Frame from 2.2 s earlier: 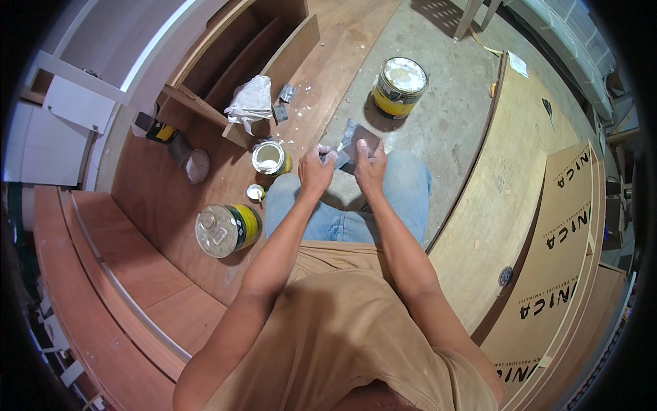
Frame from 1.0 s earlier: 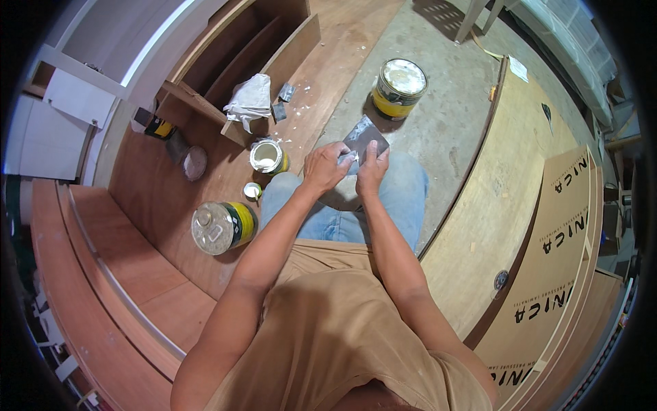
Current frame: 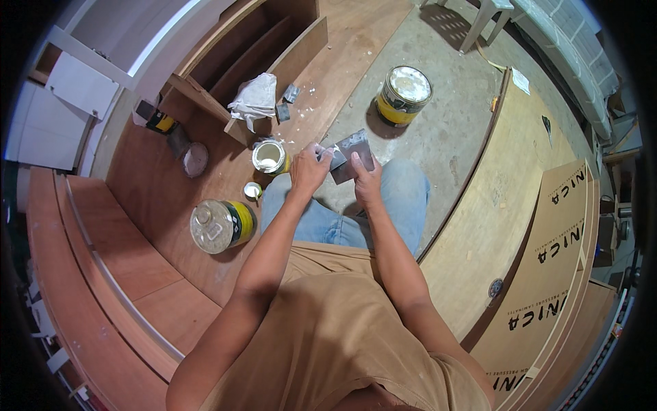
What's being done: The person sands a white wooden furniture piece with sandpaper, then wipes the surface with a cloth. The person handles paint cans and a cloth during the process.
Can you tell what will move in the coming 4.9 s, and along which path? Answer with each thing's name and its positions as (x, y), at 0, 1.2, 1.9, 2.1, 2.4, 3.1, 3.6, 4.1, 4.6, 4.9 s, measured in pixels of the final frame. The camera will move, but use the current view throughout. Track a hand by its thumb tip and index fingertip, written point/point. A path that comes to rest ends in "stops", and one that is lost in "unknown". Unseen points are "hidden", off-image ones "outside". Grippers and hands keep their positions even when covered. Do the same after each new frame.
wide metal scraper blade: (352, 156) (338, 184) (334, 190) (329, 192) (344, 164) (347, 166) (347, 168) (341, 175) (344, 169) (344, 174)
right hand: (353, 155)/(352, 145) (338, 164)/(334, 164) (334, 168)/(329, 176) (329, 171)/(324, 173) (352, 150)/(350, 143) (345, 157)/(346, 146) (345, 155)/(346, 146) (340, 159)/(337, 152) (346, 156)/(346, 146) (344, 158)/(343, 150)

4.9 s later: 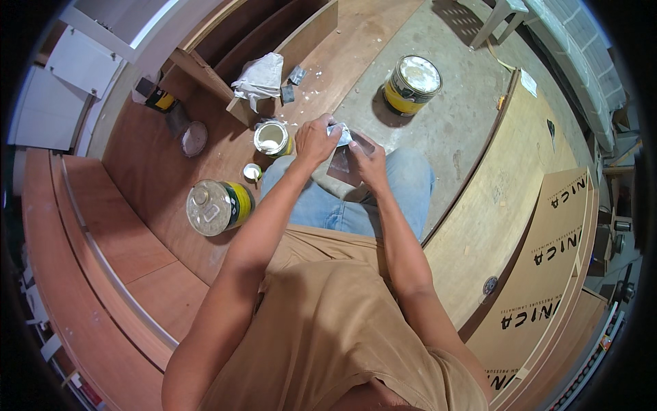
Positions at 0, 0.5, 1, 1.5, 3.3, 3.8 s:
small metal scraper blade: (341, 135) (326, 128) (342, 140) (349, 148) (338, 80) (357, 128)
wide metal scraper blade: (349, 159) (362, 153) (361, 164) (367, 159) (381, 157) (374, 164)
left hand: (340, 129)/(333, 126) (323, 118)/(323, 117) (347, 135)/(345, 131) (343, 139)/(342, 135) (343, 96)/(344, 88) (358, 130)/(355, 122)
right hand: (350, 143)/(349, 135) (355, 140)/(352, 148) (346, 150)/(352, 161) (364, 140)/(355, 148) (387, 147)/(382, 144) (363, 153)/(354, 156)

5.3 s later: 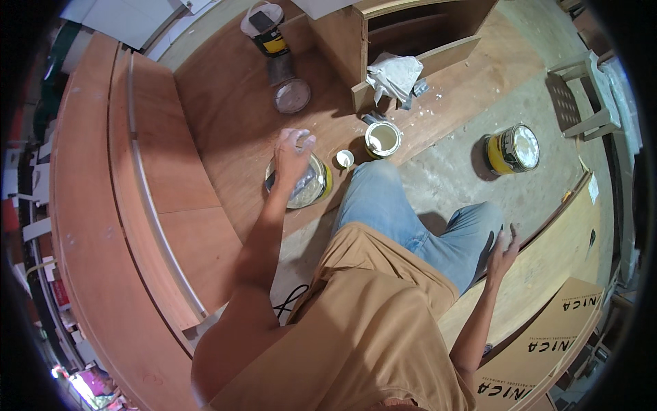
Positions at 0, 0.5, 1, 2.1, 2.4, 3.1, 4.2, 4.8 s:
small metal scraper blade: hidden (281, 175) (289, 172) (295, 116) (324, 114) stops
wide metal scraper blade: (302, 181) (302, 181) (299, 173) (307, 107) (332, 109) stops
crumpled white cloth: (394, 77) (394, 77) (394, 77) (394, 77) (394, 77) (394, 77) (435, 106) (347, 147)
left hand: (313, 139)/(307, 134) (392, 148)/(384, 147) (298, 172)/(285, 152) (303, 100)/(293, 97) (314, 115)/(304, 110) (314, 211)/(304, 184) (316, 210)/(301, 186) (289, 213)/(287, 184)
right hand: (502, 231)/(509, 224) (491, 233)/(502, 225) (491, 231)/(501, 223) (490, 229)/(500, 222) (489, 229)/(500, 223) (404, 110)/(406, 102) (465, 110)/(441, 89) (375, 135)/(345, 128)

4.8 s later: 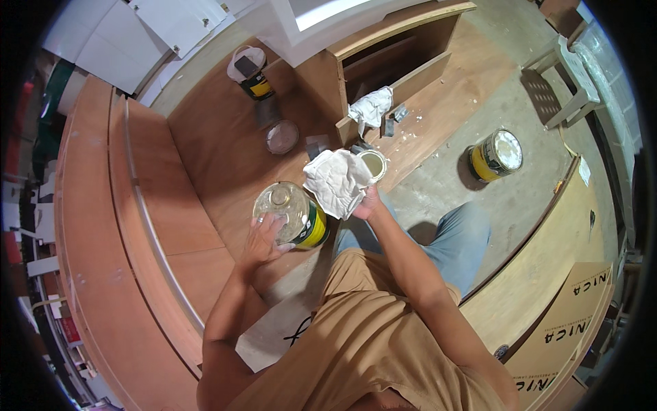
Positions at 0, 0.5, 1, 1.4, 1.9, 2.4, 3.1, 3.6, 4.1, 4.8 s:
green and yellow can with spout: (289, 216) (278, 226) (271, 227) (277, 238) (276, 237) (283, 236) (260, 260) (257, 255) (258, 266) (272, 218)
crumpled white cloth: (337, 181) (327, 179) (415, 67) (401, 85) stops
crumpled white cloth: (371, 108) (371, 108) (371, 108) (366, 107) (395, 78) (316, 185) (306, 209) (304, 209) (303, 222) (314, 170)
left hand: (290, 247)/(285, 221) (280, 257)/(280, 230) (275, 255)/(271, 234) (281, 264)/(275, 244) (282, 264)/(275, 242) (278, 265)/(283, 237) (275, 246)/(281, 226) (274, 238)/(277, 218) (278, 254)/(283, 235) (278, 242)/(269, 221)
right hand: (361, 166)/(333, 163) (347, 159)/(324, 156) (400, 71)/(413, 62) (372, 122)/(365, 105) (425, 79)/(407, 67) (334, 169)/(310, 171) (306, 195)/(288, 198) (303, 196)/(288, 199) (286, 208)/(276, 214) (324, 154)/(322, 152)

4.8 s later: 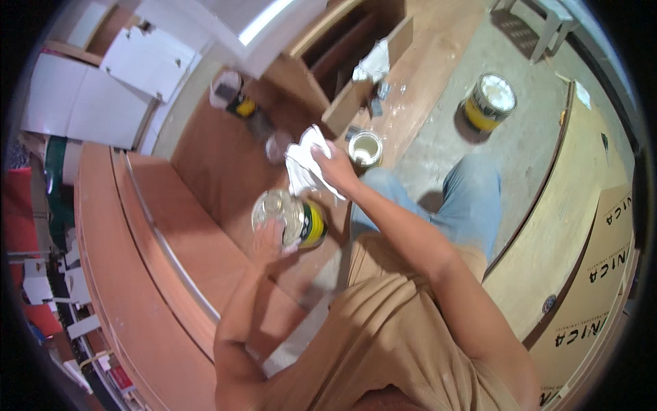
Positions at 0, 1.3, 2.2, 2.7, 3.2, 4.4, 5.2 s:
crumpled white cloth: (311, 162) (487, 189) hidden hidden hidden hidden hidden
left hand: (297, 241)/(284, 222) (482, 190)/(470, 176) unknown
right hand: (317, 146)/(316, 145) (493, 190)/(472, 175) unknown

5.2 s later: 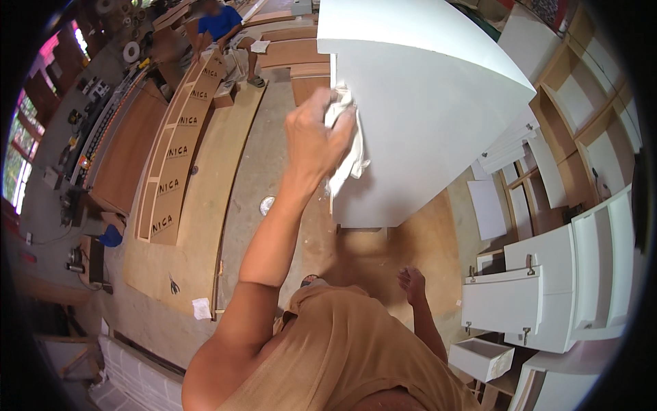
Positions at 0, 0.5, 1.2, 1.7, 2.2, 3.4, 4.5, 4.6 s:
crumpled white cloth: (346, 139) (343, 127) (340, 108) (331, 112) (321, 114) (336, 112) (356, 124) (359, 131)
left hand: (351, 102)/(340, 90) (343, 81)/(331, 72) (341, 76)/(333, 64) (329, 81)/(328, 65) (324, 87)/(326, 72) (331, 116)/(341, 98) (352, 90)/(347, 72) (355, 97)/(351, 81)
right hand: (409, 269)/(405, 270) (407, 291)/(405, 295) (403, 296)/(402, 299) (405, 305)/(405, 306) (402, 298)/(401, 300) (399, 309)/(399, 311) (388, 311)/(386, 313) (388, 311)/(387, 313)

